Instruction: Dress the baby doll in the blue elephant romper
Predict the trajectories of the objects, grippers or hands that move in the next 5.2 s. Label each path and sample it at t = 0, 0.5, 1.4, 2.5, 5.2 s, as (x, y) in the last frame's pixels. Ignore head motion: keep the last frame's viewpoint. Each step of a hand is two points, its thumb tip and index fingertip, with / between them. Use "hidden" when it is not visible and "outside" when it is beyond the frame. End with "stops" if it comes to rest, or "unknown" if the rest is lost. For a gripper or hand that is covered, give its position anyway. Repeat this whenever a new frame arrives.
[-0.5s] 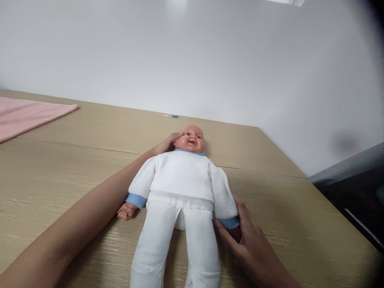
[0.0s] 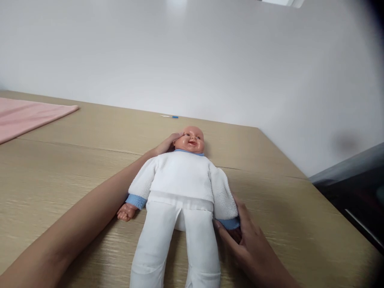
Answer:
left hand: (185, 132)/(193, 139) (185, 132)/(192, 139) (185, 132)/(192, 139) (177, 132)/(177, 134) unknown

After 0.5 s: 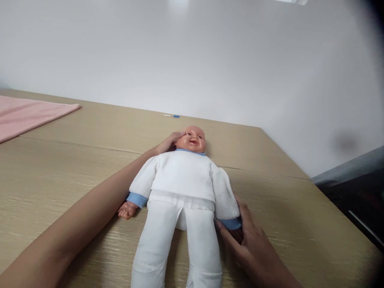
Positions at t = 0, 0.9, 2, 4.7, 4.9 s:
left hand: (186, 131)/(193, 138) (186, 131)/(194, 138) (178, 131)/(178, 133) unknown
right hand: (219, 217)/(224, 195) (220, 218)/(224, 195) (218, 212)/(225, 187) unknown

